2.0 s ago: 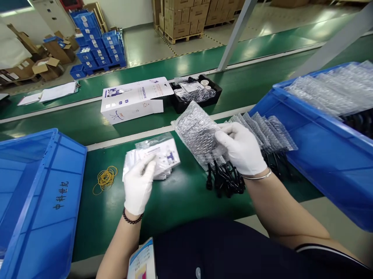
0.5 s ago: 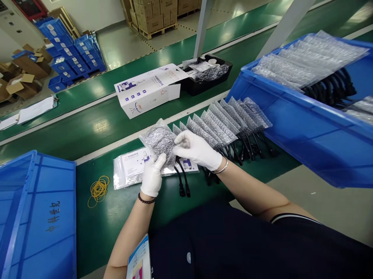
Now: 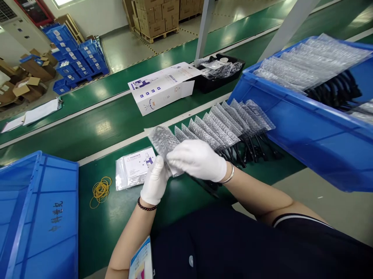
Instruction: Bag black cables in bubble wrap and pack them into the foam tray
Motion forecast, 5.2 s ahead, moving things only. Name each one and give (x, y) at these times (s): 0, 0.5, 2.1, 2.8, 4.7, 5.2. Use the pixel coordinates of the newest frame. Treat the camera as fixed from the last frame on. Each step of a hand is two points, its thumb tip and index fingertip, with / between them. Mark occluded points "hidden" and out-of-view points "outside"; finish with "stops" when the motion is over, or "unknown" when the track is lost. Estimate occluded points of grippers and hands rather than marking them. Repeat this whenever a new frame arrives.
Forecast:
black cable in bubble wrap: (166, 147) (157, 150) (177, 152) (179, 154) hidden hidden
bagged instruction manual: (174, 167) hidden (159, 166) (161, 167) hidden hidden
black foam tray: hidden hidden outside outside outside (65, 138)
right hand: (170, 161)/(168, 161) (180, 175)/(173, 180) (177, 167)/(170, 153) (181, 168)/(170, 152) unknown

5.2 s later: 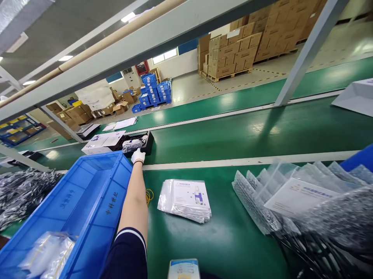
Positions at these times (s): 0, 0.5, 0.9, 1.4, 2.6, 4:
black cable in bubble wrap: hidden (229, 136) (161, 122) (176, 124) (189, 130) (228, 131)
bagged instruction manual: hidden (201, 149) (131, 129) (156, 128) (334, 143) (334, 143)
black foam tray: (136, 145) (144, 148) (150, 146) (163, 142) (332, 144) (332, 144)
bagged instruction manual: hidden hidden hidden (192, 200) (192, 200) (191, 191)
left hand: (145, 152)/(140, 151) (160, 155)/(156, 156) (154, 156)/(155, 155) (161, 134)/(160, 137) (189, 133)/(189, 133) (184, 203)/(185, 192)

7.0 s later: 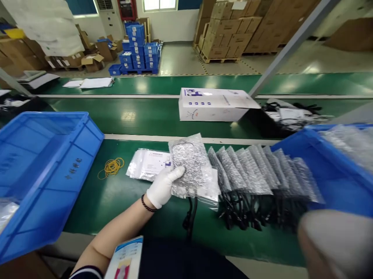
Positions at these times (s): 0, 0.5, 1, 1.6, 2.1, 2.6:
black cable in bubble wrap: (189, 164) (189, 161) (189, 159) (189, 159) (186, 164) (197, 167)
bagged instruction manual: (204, 186) (204, 181) (206, 170) (218, 172) (201, 167) (178, 158)
left hand: (187, 167)/(191, 167) (185, 164)/(190, 164) (183, 162)/(189, 156) (192, 167)/(197, 171) (184, 163)/(191, 160) (193, 182)/(195, 175)

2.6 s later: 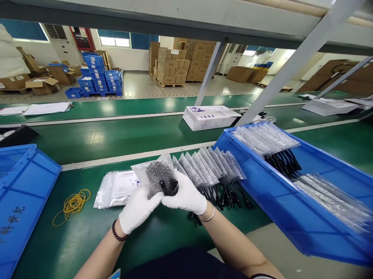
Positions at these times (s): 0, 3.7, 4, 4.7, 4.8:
black cable in bubble wrap: (161, 177) (98, 96) (106, 95) (126, 112) (127, 111)
bagged instruction manual: (144, 174) (94, 115) (112, 118) (178, 119) (178, 119)
black foam tray: (15, 137) (111, 141) (120, 142) (137, 139) (137, 139)
left hand: (160, 192)/(161, 185) (117, 129)/(117, 131) (127, 129)/(123, 132) (133, 126)/(133, 126) (132, 125)/(132, 124)
right hand: (163, 197)/(161, 176) (128, 117)/(129, 117) (135, 118)/(134, 113) (134, 125)/(135, 125) (135, 125)/(137, 125)

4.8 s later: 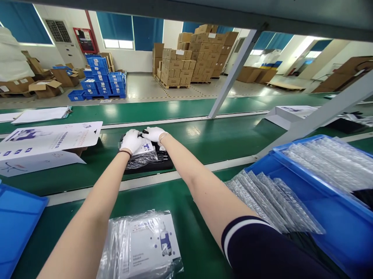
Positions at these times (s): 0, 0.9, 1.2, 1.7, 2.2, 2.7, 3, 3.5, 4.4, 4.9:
black cable in bubble wrap: (140, 136) (197, 130) (228, 130) (276, 152) stops
black foam tray: (146, 153) (146, 153) (146, 153) (192, 147) (209, 145) (247, 161) stops
black cable in bubble wrap: hidden (218, 224) (218, 224) (218, 224) (218, 224) (218, 224) (218, 224) (220, 225) (193, 231) (193, 234)
bagged instruction manual: (149, 243) (149, 243) (149, 243) (149, 243) (149, 243) (152, 232) (152, 233) (153, 271) outside outside
left hand: (139, 137)/(139, 135) (164, 142)/(161, 140) (163, 157)/(163, 148) unknown
right hand: (143, 136)/(145, 135) (158, 137)/(154, 134) (167, 138)/(165, 132) (197, 136)/(198, 133) (212, 137)/(211, 133) (171, 245)/(179, 212) (170, 238)/(173, 211) (213, 227)/(223, 222) (216, 264)/(213, 257) (206, 246)/(215, 250)

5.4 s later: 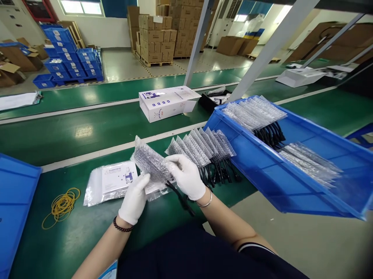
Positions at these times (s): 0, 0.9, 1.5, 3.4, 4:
black cable in bubble wrap: (152, 164) (141, 170) (170, 159) (142, 118) hidden
bagged instruction manual: (155, 186) (153, 192) (148, 173) (132, 125) (73, 128)
black foam tray: hidden outside outside (44, 133) (80, 131)
left hand: (148, 173)/(156, 169) (157, 184)/(156, 169) (144, 180)/(148, 166) (82, 137)/(78, 139) (50, 114)/(57, 115)
right hand: (168, 164)/(164, 162) (159, 217)/(150, 176) (172, 165)/(167, 151) (132, 119)/(131, 117) unknown

